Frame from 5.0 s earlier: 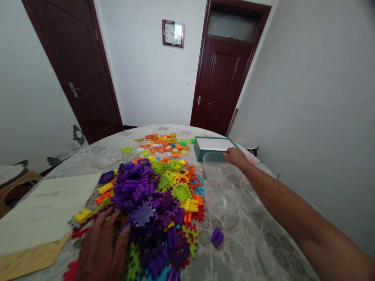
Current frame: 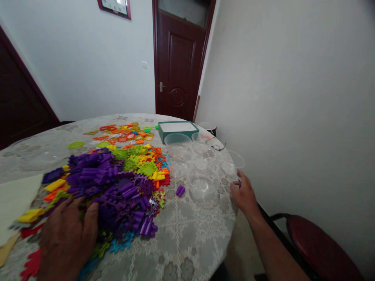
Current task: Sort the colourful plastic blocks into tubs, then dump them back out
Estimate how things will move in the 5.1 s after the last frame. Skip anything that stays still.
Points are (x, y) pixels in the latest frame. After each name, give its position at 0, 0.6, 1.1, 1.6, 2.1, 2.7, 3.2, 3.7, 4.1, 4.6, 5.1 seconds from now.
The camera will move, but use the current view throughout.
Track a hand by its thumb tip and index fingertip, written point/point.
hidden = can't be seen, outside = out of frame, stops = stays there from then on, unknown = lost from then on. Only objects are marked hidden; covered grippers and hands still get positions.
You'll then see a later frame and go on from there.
clear plastic tub: (229, 165) (222, 157) (225, 158) stops
pile of colourful plastic blocks: (111, 190) (111, 190) (111, 190) (114, 195) (112, 190) (115, 188) (118, 186) (121, 189) (124, 190) (124, 187) (124, 182)
right hand: (232, 184)/(237, 170) (227, 162)/(235, 155) (232, 169)/(243, 159) (164, 251)/(145, 238) (129, 227)/(117, 206) (136, 212)/(129, 195) (138, 215)/(130, 197) (141, 197)/(136, 183) (144, 191)/(142, 177) (142, 199)/(135, 193) (145, 196)/(136, 190)

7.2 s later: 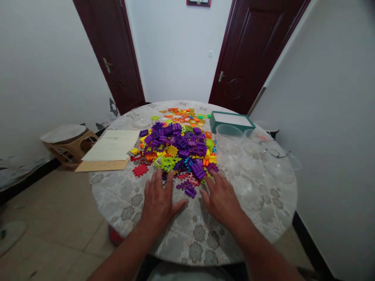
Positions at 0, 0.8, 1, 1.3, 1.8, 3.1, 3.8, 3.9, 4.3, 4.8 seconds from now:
handful of purple blocks: hidden hidden hidden hidden hidden (193, 185) (179, 182) (179, 183) (178, 190) (168, 205)
left hand: (183, 197)/(173, 172) (191, 194)/(181, 169) (192, 190)/(183, 167) (184, 177)/(180, 160) (174, 158)/(173, 148) (170, 162)/(172, 156) (165, 157)/(165, 149) (160, 154)/(160, 147) (156, 152)/(155, 148) (154, 152)/(155, 148)
right hand: (204, 188)/(205, 177) (208, 189)/(210, 174) (207, 184)/(210, 169) (205, 181)/(202, 166) (190, 169)/(182, 160) (195, 187)/(193, 186) (179, 187)/(178, 183) (179, 188)/(178, 182) (182, 191)/(174, 184) (173, 204)/(165, 200)

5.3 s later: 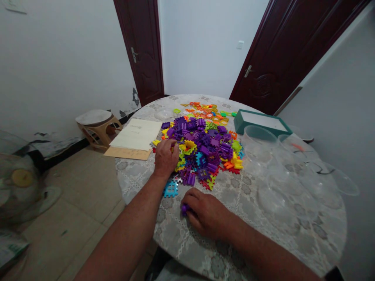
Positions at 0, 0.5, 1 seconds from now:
handful of purple blocks: (186, 209) (186, 213) (198, 203)
left hand: (177, 145)/(178, 144) (177, 145)/(178, 144) (201, 170)/(204, 166)
right hand: (190, 214)/(183, 209) (188, 221)/(185, 211) (200, 210)/(197, 204)

